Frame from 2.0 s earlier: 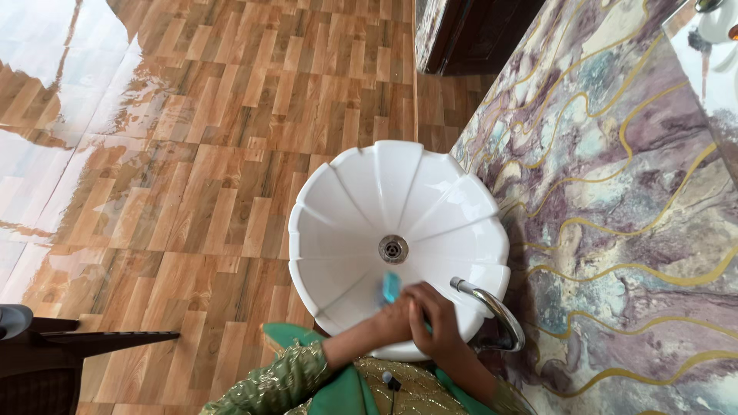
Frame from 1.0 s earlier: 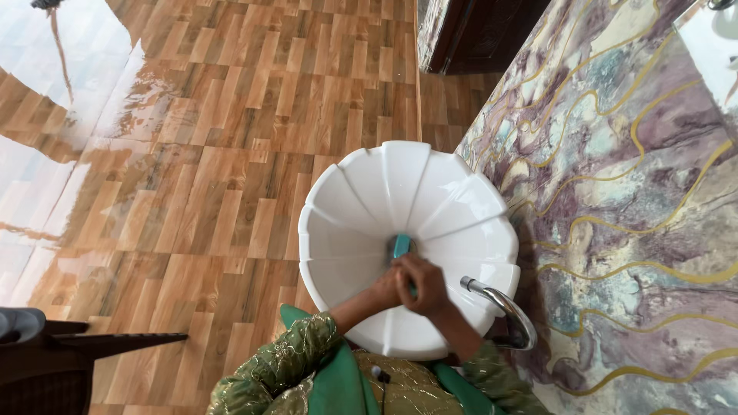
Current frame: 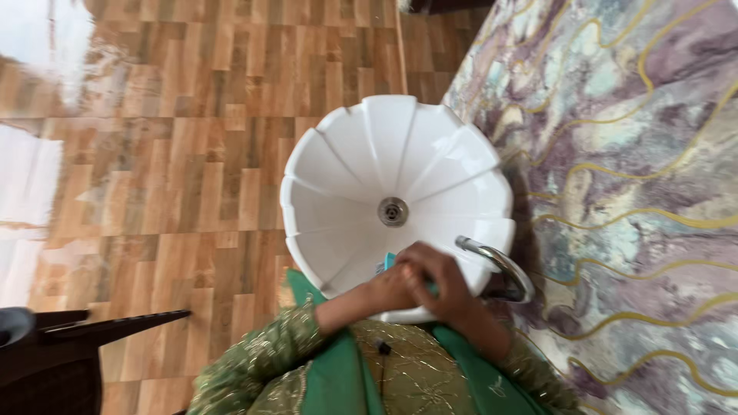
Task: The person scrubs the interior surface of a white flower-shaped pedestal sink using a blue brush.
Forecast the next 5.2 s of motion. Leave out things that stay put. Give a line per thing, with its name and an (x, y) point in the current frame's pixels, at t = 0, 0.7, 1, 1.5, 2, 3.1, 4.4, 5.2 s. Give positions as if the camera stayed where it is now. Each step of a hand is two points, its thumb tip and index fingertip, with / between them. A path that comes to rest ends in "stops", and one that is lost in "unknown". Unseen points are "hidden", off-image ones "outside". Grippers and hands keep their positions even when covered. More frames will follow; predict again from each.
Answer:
blue scrub brush: (389, 264) (394, 225) (390, 231) (397, 229) (385, 257) (357, 216) (386, 218) (370, 207)
left hand: (423, 291)/(428, 283) (410, 265)/(411, 256) (401, 277)/(404, 271) (414, 277)/(419, 268) (392, 298)/(401, 287) (390, 258)/(389, 252) (376, 269)/(380, 261) (340, 262)/(355, 261)
right hand: (412, 276)/(404, 264) (398, 246)/(396, 235) (387, 262)/(384, 246) (408, 243)/(405, 231) (394, 280)/(391, 265) (374, 245)/(366, 228) (356, 242)/(361, 225) (332, 212)/(349, 196)

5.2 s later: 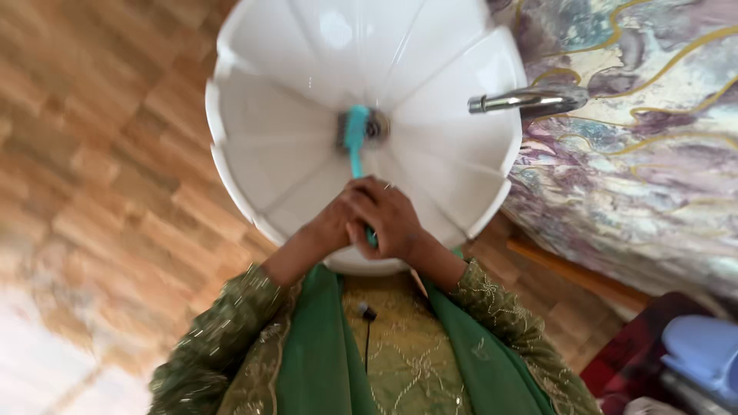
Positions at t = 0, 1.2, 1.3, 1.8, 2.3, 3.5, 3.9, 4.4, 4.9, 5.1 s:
blue scrub brush: (356, 165) (318, 221) (311, 206) (324, 212) (299, 198) (304, 71) (336, 84) (389, 82) (399, 92) (363, 156)
left hand: (372, 226)/(382, 211) (312, 268)/(328, 252) (298, 268)/(314, 253) (298, 255)/(311, 241) (288, 258)/(301, 242) (308, 157)/(323, 136) (336, 166)/(344, 136) (363, 147)/(373, 128) (366, 150)/(379, 130) (342, 194)/(355, 175)
right hand: (349, 227)/(345, 195) (276, 300)/(285, 266) (270, 284)/(270, 243) (274, 284)/(276, 244) (273, 279)/(269, 240) (271, 150)/(268, 116) (297, 161)/(295, 127) (339, 137)/(347, 112) (333, 141)/(347, 119) (317, 197)/(317, 168)

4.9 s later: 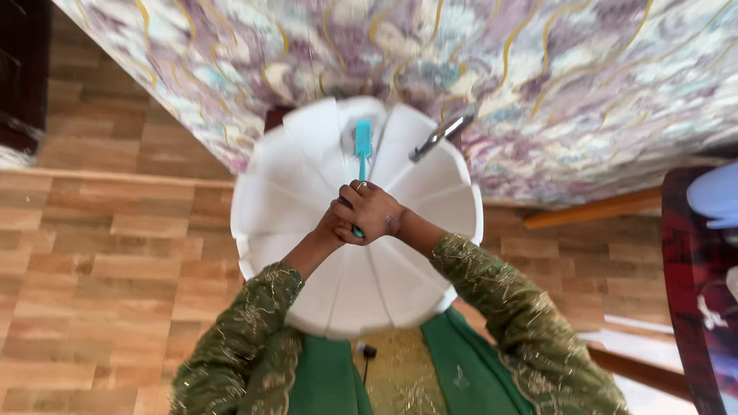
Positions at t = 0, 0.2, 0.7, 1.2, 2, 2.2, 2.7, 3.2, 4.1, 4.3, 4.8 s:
blue scrub brush: (362, 171) (367, 228) (392, 206) (420, 201) (429, 260) (387, 220) (333, 225) (298, 226) (300, 260) stops
left hand: (365, 222)/(365, 203) (369, 266)/(370, 245) (382, 247)/(384, 224) (404, 255)/(408, 229) (403, 327)/(410, 303) (386, 283)/(390, 262) (380, 295)/(381, 263) (347, 279)/(346, 250) (354, 302)/(357, 278) stops
right hand: (341, 230)/(342, 210) (354, 277)/(341, 257) (360, 262)/(355, 234) (381, 263)/(388, 240) (383, 317)/(390, 285) (367, 278)/(369, 250) (358, 291)/(339, 257) (330, 295)/(308, 260) (338, 327)/(316, 286) stops

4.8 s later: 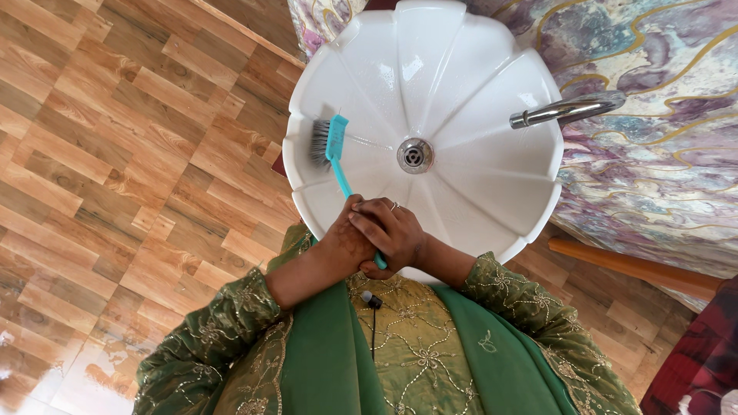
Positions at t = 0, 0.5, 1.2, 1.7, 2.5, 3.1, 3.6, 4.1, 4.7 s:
blue scrub brush: (344, 183) (363, 193) (345, 241) (361, 232) (400, 240) (421, 213) (408, 135) (424, 76) (449, 137)
left hand: (376, 248)/(385, 222) (375, 255)/(388, 238) (372, 310)/(384, 277) (369, 291)/(382, 265) (375, 307)/(384, 292) (427, 273)/(439, 249) (413, 193)/(426, 172) (417, 144)/(430, 121) (439, 200)/(456, 182)
right hand: (357, 264)/(354, 213) (352, 262)/(353, 226) (351, 329)/(344, 282) (350, 311)/(345, 263) (375, 298)/(384, 277) (411, 266)/(413, 238) (391, 211)/(382, 177) (404, 155)/(391, 132) (435, 204)/(415, 168)

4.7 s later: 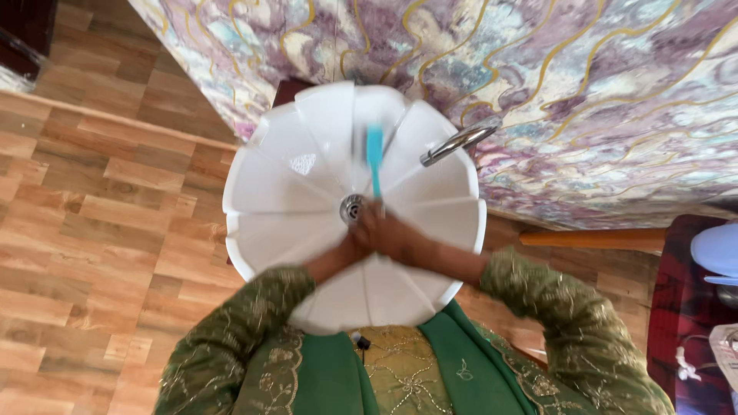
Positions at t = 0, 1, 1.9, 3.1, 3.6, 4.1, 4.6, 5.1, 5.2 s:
blue scrub brush: (376, 186) (407, 205) (450, 238) (367, 236) (290, 211) (286, 205) (294, 245) (308, 279) (306, 295)
left hand: (387, 241)/(396, 222) (416, 259)/(427, 243) (447, 273)/(448, 261) (395, 288)/(405, 272) (322, 266)/(331, 245) (329, 253)/(338, 228) (339, 272)/(345, 252) (359, 303)/(363, 278) (363, 321)/(366, 294)
right hand: (382, 248)/(354, 221) (390, 256)/(382, 235) (419, 291)/(418, 261) (393, 298)/(370, 270) (314, 287)/(287, 246) (317, 278)/(284, 238) (342, 302)/(298, 270) (364, 322)/(314, 299) (368, 337)/(315, 315)

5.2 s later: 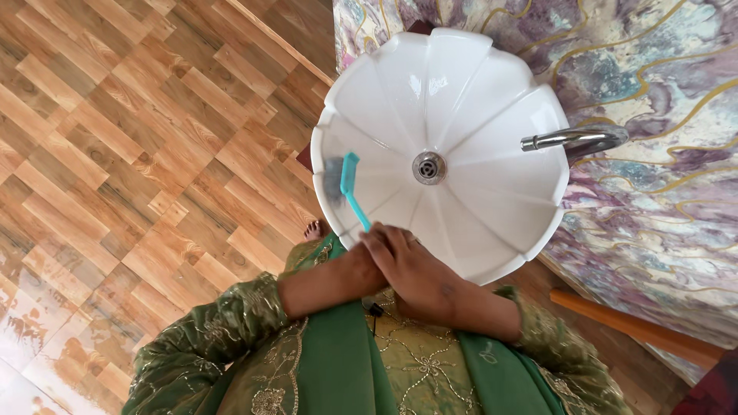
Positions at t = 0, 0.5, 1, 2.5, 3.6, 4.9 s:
blue scrub brush: (360, 213) (366, 191) (379, 165) (414, 219) (455, 207) (391, 152)
left hand: (391, 267)/(406, 244) (393, 244)/(404, 227) (403, 210)/(411, 184) (404, 268)/(417, 252) (431, 244)/(441, 229) (374, 211)/(393, 201)
right hand: (402, 271)/(368, 225) (385, 262)/(364, 213) (405, 228)/(375, 190) (401, 256)/(396, 233) (426, 221)/(428, 215) (361, 193)/(373, 157)

